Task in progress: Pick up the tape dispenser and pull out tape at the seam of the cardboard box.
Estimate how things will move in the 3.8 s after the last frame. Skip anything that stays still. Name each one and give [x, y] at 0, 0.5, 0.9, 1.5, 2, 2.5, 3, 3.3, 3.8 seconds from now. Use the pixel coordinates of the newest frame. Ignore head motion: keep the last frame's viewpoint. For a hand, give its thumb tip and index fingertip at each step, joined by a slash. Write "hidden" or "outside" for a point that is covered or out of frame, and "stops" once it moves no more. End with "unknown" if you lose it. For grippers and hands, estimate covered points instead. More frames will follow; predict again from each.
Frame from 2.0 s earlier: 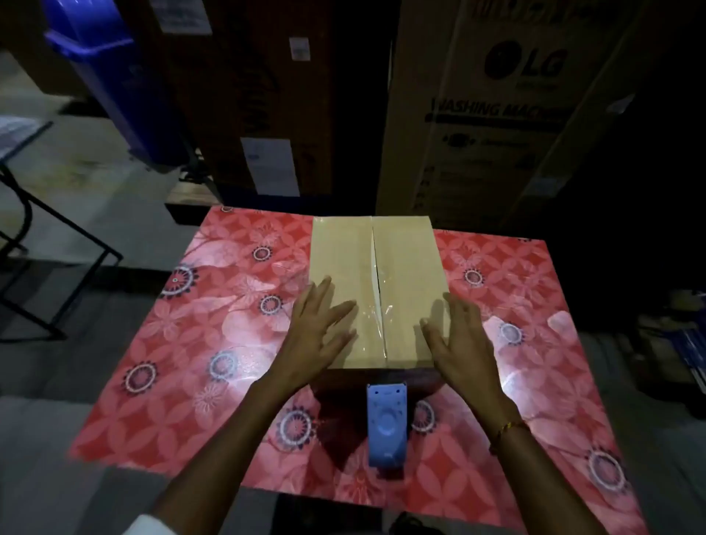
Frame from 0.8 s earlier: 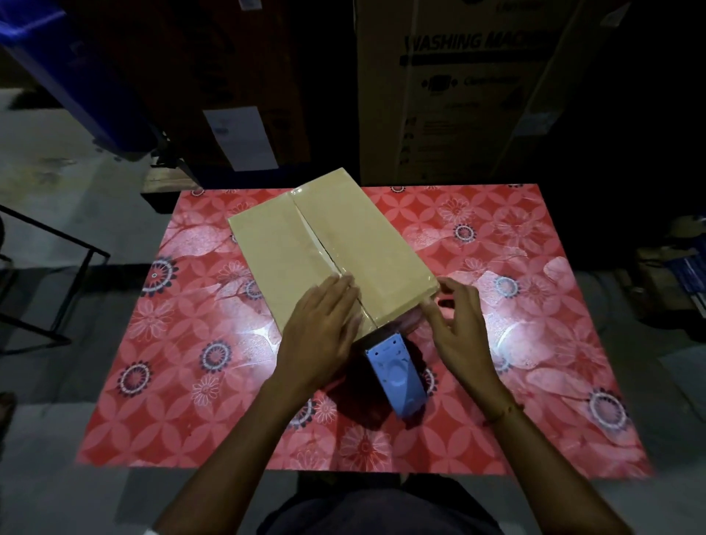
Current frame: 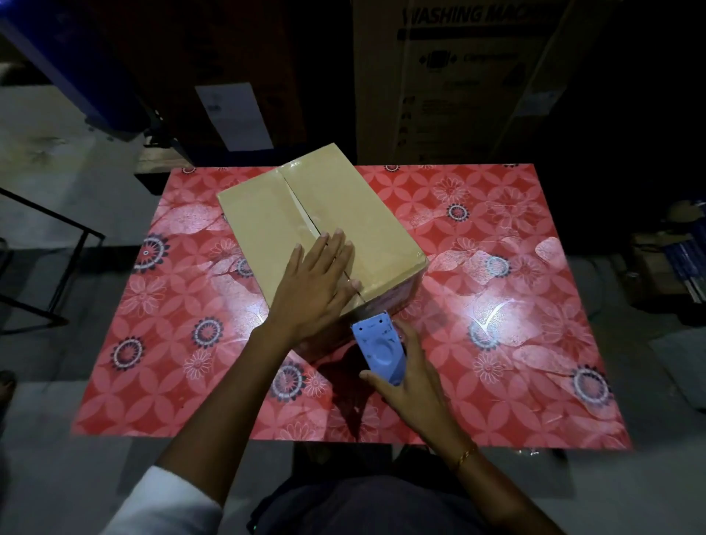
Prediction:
blue tape dispenser with clear tape roll: [381, 351] [386, 350] [389, 356] [397, 363] [403, 374] [398, 372] [438, 363] [443, 358] [437, 353]
left hand: [357, 280]/[347, 240] [368, 300]/[352, 242] [366, 299]/[352, 242] [368, 298]/[353, 243] [369, 301]/[354, 242] [374, 323]/[349, 254] [369, 332]/[348, 254] [375, 324]/[350, 253] [336, 287]/[323, 243]
right hand: [360, 370]/[391, 316] [367, 370]/[399, 318] [376, 379]/[400, 328] [382, 385]/[405, 337] [391, 396]/[409, 347] [375, 362]/[400, 349] [439, 339]/[448, 351] [458, 333]/[446, 347] [443, 316]/[448, 306]

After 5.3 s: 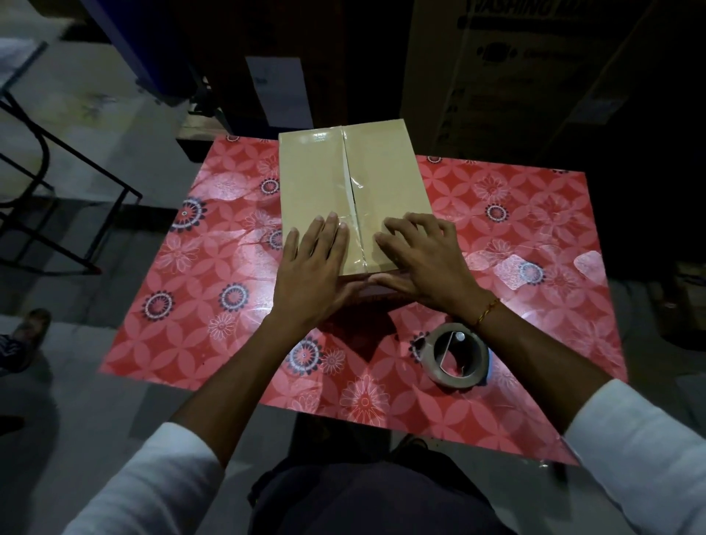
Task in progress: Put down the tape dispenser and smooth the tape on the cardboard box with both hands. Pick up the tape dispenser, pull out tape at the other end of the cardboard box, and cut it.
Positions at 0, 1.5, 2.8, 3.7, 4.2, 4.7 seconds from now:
blue tape dispenser with clear tape roll: [457, 353] [457, 353] [457, 353] [457, 353] [459, 340] [448, 282]
left hand: [366, 278]/[338, 228] [338, 289]/[334, 222] [345, 265]/[337, 230] [415, 293]/[416, 290] [443, 300]/[450, 286] [435, 230]/[444, 223]
right hand: [373, 274]/[385, 235] [354, 278]/[383, 235] [371, 265]/[378, 234] [480, 321]/[491, 304] [464, 331]/[464, 326] [459, 272]/[447, 252]

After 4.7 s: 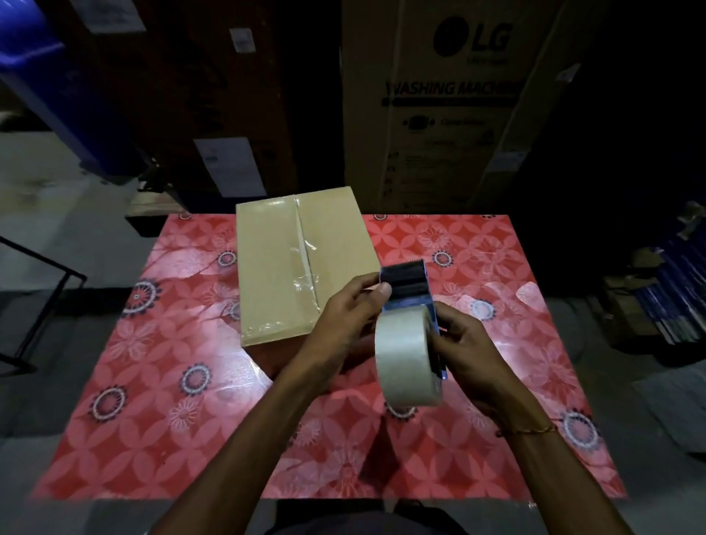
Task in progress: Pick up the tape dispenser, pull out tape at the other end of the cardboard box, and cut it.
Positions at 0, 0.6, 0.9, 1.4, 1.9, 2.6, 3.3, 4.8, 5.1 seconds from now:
blue tape dispenser with clear tape roll: [407, 338] [318, 311] [311, 315] [311, 302] [314, 292] [309, 279] [318, 279] [316, 271] [317, 271]
left hand: [388, 292]/[395, 283] [300, 265]/[309, 280] [297, 267]/[311, 279] [301, 256]/[310, 259] [313, 246]/[313, 250] [314, 241]/[321, 248] [289, 229]/[290, 223] [298, 222]/[296, 226] [292, 232]/[295, 231]
right hand: [416, 326]/[403, 308] [351, 270]/[346, 252] [298, 253]/[303, 234] [303, 245]/[304, 245] [305, 234]/[306, 235] [303, 218]/[305, 221] [303, 212]/[307, 214] [319, 225]/[316, 224] [319, 224]/[318, 222]

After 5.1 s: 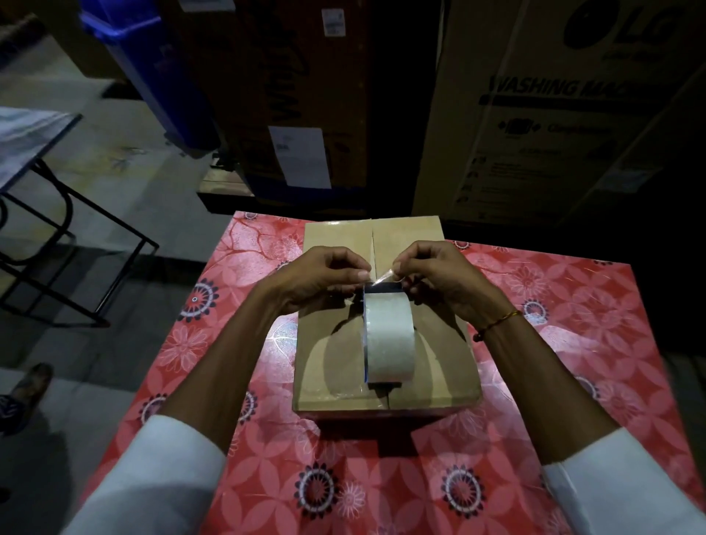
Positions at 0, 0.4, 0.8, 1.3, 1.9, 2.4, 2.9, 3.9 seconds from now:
left hand: [364, 278]/[366, 274] [358, 267]/[362, 267] [361, 265]/[363, 265] [361, 269]/[368, 265] [362, 266]/[370, 267] [359, 266]/[368, 266] [358, 265]/[368, 264] [382, 270]/[382, 271]
right hand: [397, 270]/[396, 269] [398, 268]/[397, 269] [398, 268]/[396, 267] [401, 270]/[396, 266] [405, 273]/[398, 269] [410, 269]/[399, 259] [394, 262]/[397, 252] [396, 261]/[400, 248]

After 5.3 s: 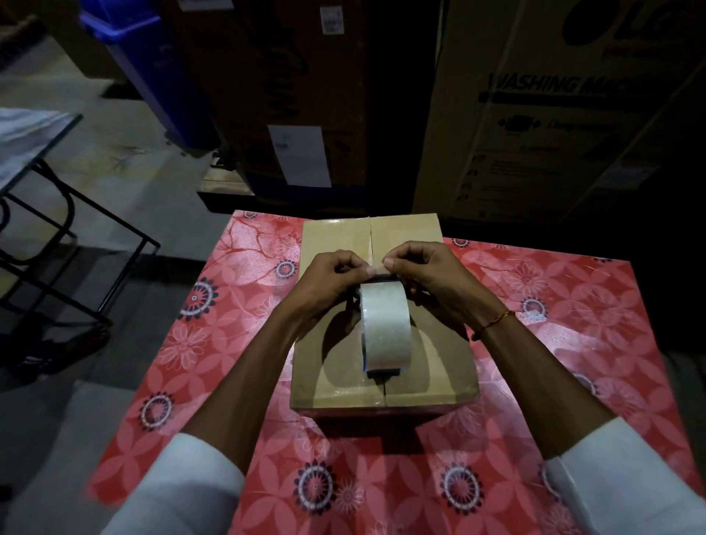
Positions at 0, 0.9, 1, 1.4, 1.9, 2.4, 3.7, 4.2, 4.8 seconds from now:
blue tape dispenser with clear tape roll: [385, 324] [384, 321] [384, 322] [384, 321] [385, 322] [384, 321] [383, 318] [388, 333] [392, 351]
left hand: [373, 271]/[370, 277] [370, 255]/[375, 255] [371, 254]/[374, 254] [365, 248]/[372, 255] [367, 249]/[368, 259] [357, 243]/[367, 254] [358, 258]/[366, 266] [373, 275]/[375, 279] [358, 280]/[358, 287]
right hand: [390, 263]/[386, 267] [383, 252]/[382, 259] [383, 252]/[382, 260] [388, 248]/[382, 257] [382, 250]/[376, 259] [379, 256]/[376, 262] [406, 260]/[400, 254] [408, 312]/[399, 296] [390, 338]/[391, 307]

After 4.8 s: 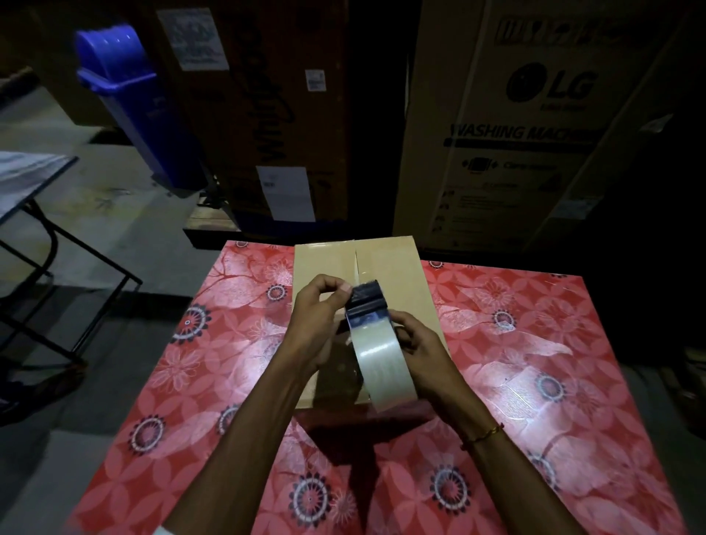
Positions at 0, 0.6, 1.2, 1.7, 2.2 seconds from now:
blue tape dispenser with clear tape roll: [379, 349] [392, 370] [430, 390] [525, 436] [563, 436]
left hand: [347, 288]/[348, 293] [361, 282]/[354, 275] [414, 330]/[425, 317] [536, 386]/[531, 363] [535, 399]/[552, 385]
right hand: [377, 338]/[377, 310] [391, 347]/[384, 326] [437, 373]/[436, 351] [527, 417]/[539, 415] [566, 423]/[572, 422]

